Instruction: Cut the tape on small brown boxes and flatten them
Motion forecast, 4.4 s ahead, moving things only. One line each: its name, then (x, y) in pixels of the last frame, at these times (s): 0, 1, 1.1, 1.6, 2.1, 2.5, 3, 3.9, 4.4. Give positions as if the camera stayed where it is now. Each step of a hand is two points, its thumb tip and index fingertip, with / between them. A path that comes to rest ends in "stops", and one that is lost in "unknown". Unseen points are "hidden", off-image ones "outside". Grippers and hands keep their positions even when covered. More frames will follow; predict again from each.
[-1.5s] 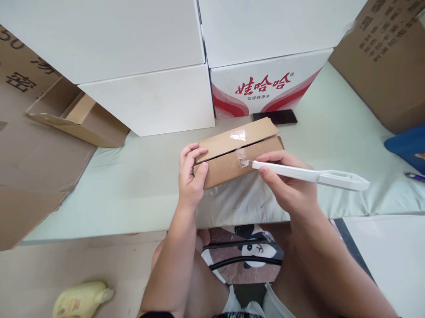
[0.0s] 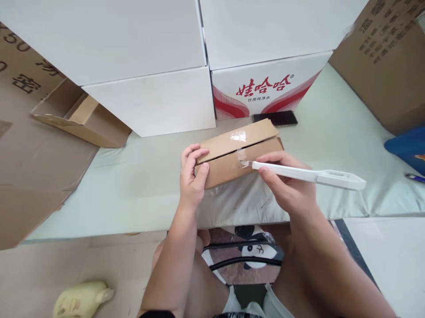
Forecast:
small brown cardboard box: hidden (237, 154) (237, 154) (237, 154) (237, 154) (237, 154) (237, 154) (237, 154) (226, 149)
white utility knife: (307, 174) (306, 174) (306, 175) (305, 175) (305, 175) (305, 175) (305, 176) (329, 178) (297, 162)
right hand: (256, 166)/(254, 167) (255, 166)/(254, 166) (255, 166)/(254, 167) (255, 168)/(253, 168) (254, 168)/(252, 168) (254, 168)/(253, 167) (254, 168)/(253, 168) (292, 151)/(286, 149) (282, 145)/(282, 143)

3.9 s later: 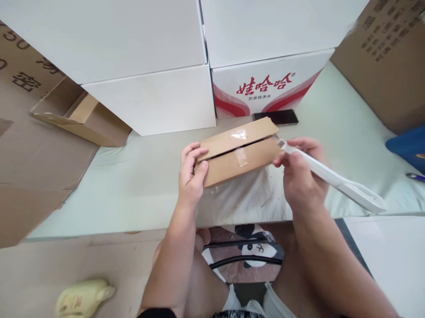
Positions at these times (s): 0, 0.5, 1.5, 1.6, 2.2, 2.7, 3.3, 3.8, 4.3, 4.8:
small brown cardboard box: (238, 153) (227, 148) (259, 151) (260, 151) (255, 150) (234, 149) (231, 160) (240, 163) stops
white utility knife: (330, 177) (298, 161) (298, 172) (297, 172) (306, 163) (281, 173) (291, 187) (284, 184) (276, 186) (277, 188)
left hand: (207, 161)/(207, 152) (191, 156)/(191, 148) (216, 158)/(231, 166) (225, 160)/(235, 169) (229, 165)/(230, 183) (213, 167)/(211, 171) (214, 168)/(211, 148) (226, 172)/(222, 152) stops
right hand: (293, 150)/(287, 148) (283, 144)/(282, 142) (267, 168)/(274, 154) (269, 167)/(273, 154) (280, 155)/(291, 142) (258, 167)/(260, 156) (265, 178)/(255, 169) (256, 171)/(253, 160) (250, 174)/(247, 168) (250, 177)/(246, 172)

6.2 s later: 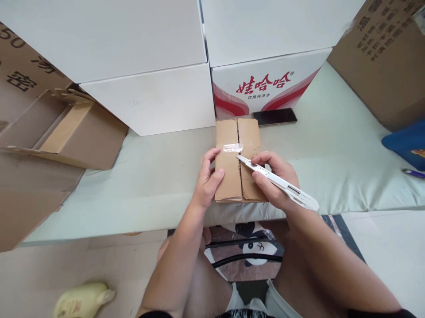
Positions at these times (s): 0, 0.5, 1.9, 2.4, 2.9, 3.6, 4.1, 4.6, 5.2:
small brown cardboard box: (238, 160) (238, 160) (238, 160) (241, 158) (245, 156) stops
white utility knife: (279, 182) (279, 182) (270, 188) (273, 188) (275, 183) stops
left hand: (224, 169)/(219, 151) (223, 169)/(219, 151) (223, 168)/(218, 151) (222, 170)/(220, 149) (240, 198)/(234, 161) (231, 184)/(223, 159) (230, 181)/(224, 164) stops
right hand: (253, 173)/(250, 168) (252, 173)/(250, 167) (242, 181)/(238, 179) (244, 186)/(247, 178) (248, 182)/(253, 176) (249, 182)/(253, 175) (249, 180)/(251, 176) (250, 178)/(248, 175) (252, 175)/(247, 175)

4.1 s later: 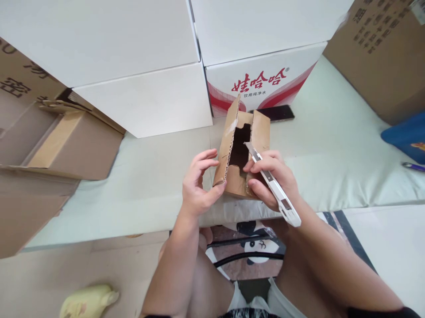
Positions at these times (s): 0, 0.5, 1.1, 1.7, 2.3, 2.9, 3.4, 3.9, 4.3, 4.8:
small brown cardboard box: (242, 152) (241, 153) (241, 153) (241, 153) (241, 153) (241, 153) (242, 153) (244, 151) (246, 144) (248, 141)
left hand: (226, 181)/(220, 165) (227, 181)/(221, 164) (226, 181)/(220, 164) (227, 181)/(221, 164) (227, 181)/(221, 164) (227, 181)/(221, 164) (224, 178)/(217, 170) (227, 182)/(223, 178) (261, 210)/(266, 196) (265, 200)/(286, 191)
right hand: (245, 180)/(247, 176) (246, 178)/(244, 175) (248, 175)/(243, 175) (248, 175)/(242, 174) (248, 174)/(241, 174) (247, 174)/(241, 174) (249, 176)/(243, 174) (252, 174)/(249, 173) (248, 172)/(245, 172) (249, 170)/(244, 172)

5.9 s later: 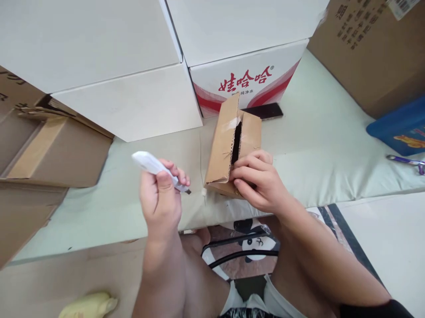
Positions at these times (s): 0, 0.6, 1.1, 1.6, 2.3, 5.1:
small brown cardboard box: (233, 149) (240, 148) (237, 144) (236, 143) (224, 144) (224, 154)
white utility knife: (159, 170) (199, 167) (193, 175) (188, 160) hidden hidden
left hand: (169, 169)/(172, 168) (210, 170)/(204, 175) (197, 159)/(206, 164) (192, 157)/(206, 160) (183, 161)/(196, 162) (190, 161)/(193, 159)
right hand: (236, 176)/(232, 184) (280, 167)/(272, 180) (322, 156)/(308, 174) (324, 160)/(307, 171) (280, 158)/(274, 174) (238, 175)/(242, 165)

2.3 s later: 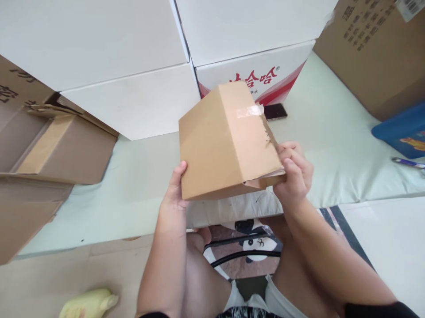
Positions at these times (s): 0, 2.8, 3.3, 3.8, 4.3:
small brown cardboard box: (229, 143) (228, 153) (210, 134) (214, 133) (211, 135)
left hand: (188, 160)/(200, 161) (195, 159)/(197, 158) (181, 156)/(183, 149) (191, 168)/(179, 146) (189, 158)/(175, 145)
right hand: (285, 158)/(279, 174) (242, 174)/(246, 165) (258, 153)/(254, 150) (258, 149)/(258, 139) (259, 148)/(257, 141)

